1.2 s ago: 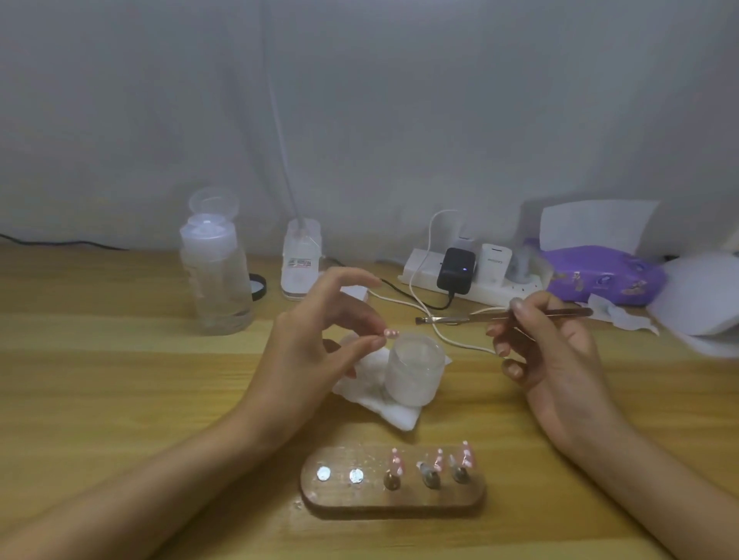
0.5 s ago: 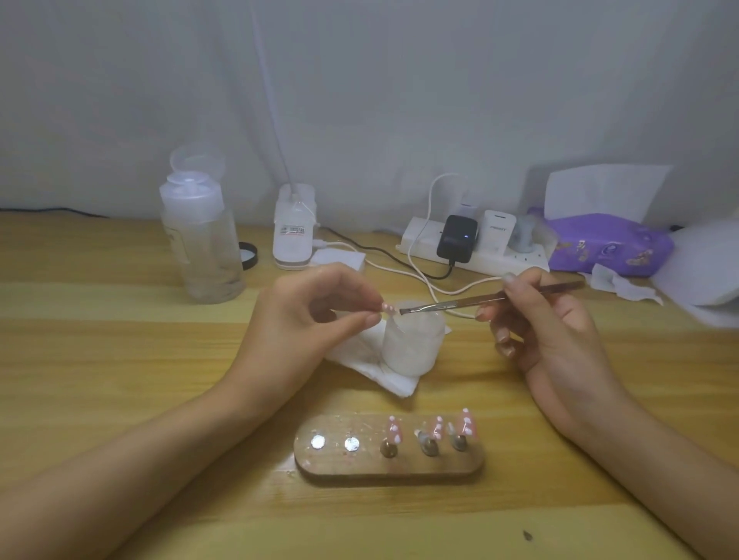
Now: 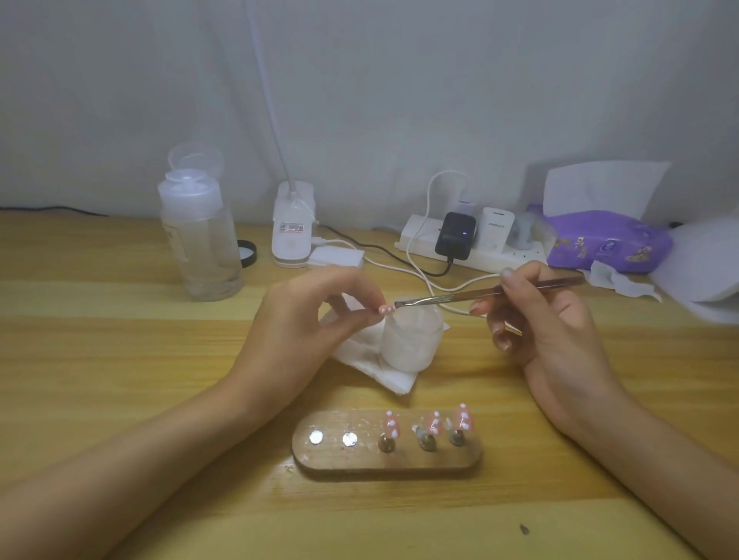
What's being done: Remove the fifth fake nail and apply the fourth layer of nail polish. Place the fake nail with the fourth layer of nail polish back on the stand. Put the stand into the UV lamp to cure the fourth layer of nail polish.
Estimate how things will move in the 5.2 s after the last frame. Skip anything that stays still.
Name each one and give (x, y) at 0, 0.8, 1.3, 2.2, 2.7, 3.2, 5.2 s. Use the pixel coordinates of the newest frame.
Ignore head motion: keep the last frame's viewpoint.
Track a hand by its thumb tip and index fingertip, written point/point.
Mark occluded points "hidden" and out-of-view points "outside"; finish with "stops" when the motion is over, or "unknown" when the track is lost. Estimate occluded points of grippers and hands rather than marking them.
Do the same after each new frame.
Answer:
pink polka-dot fake nail: (386, 308) (393, 310) (391, 311) (341, 218) (351, 432) (353, 421) hidden
brown-handled nail brush: (490, 292) (496, 294) (527, 293) (576, 265) (506, 386) (487, 369) (487, 369)
wooden stand with pink nails: (387, 443) (387, 443) (387, 443) (387, 443) (387, 443) (390, 447) (716, 350)
left hand: (381, 316)/(381, 315) (383, 319)/(375, 325) (383, 319)/(375, 325) (334, 225)/(329, 221) (358, 450)/(354, 444) (359, 440)/(364, 413) outside
right hand: (506, 272)/(512, 295) (508, 275)/(516, 293) (536, 264)/(553, 293) (549, 250)/(538, 256) (516, 443)/(474, 377) (464, 488)/(442, 412) outside

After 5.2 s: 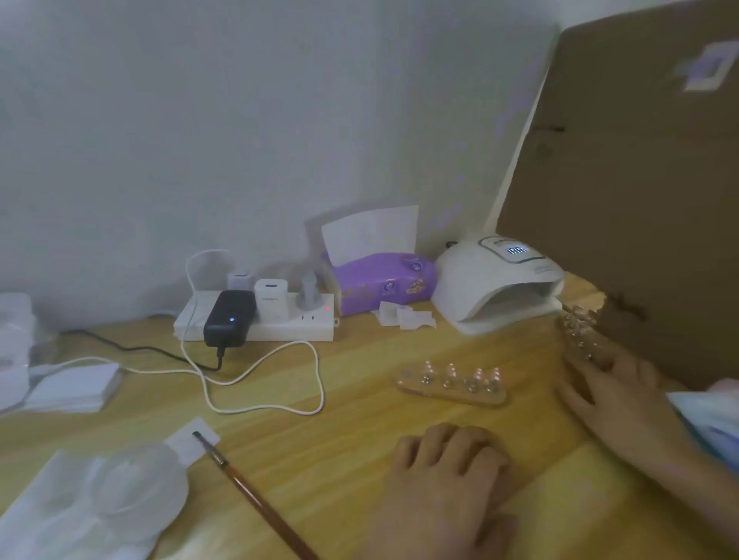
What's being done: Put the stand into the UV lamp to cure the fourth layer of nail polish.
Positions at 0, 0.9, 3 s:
left hand: (524, 546)/(518, 509) outside/(524, 515) (506, 492)/(517, 505)
right hand: (555, 378)/(561, 346) (562, 376)/(533, 333) (564, 276)/(547, 258)

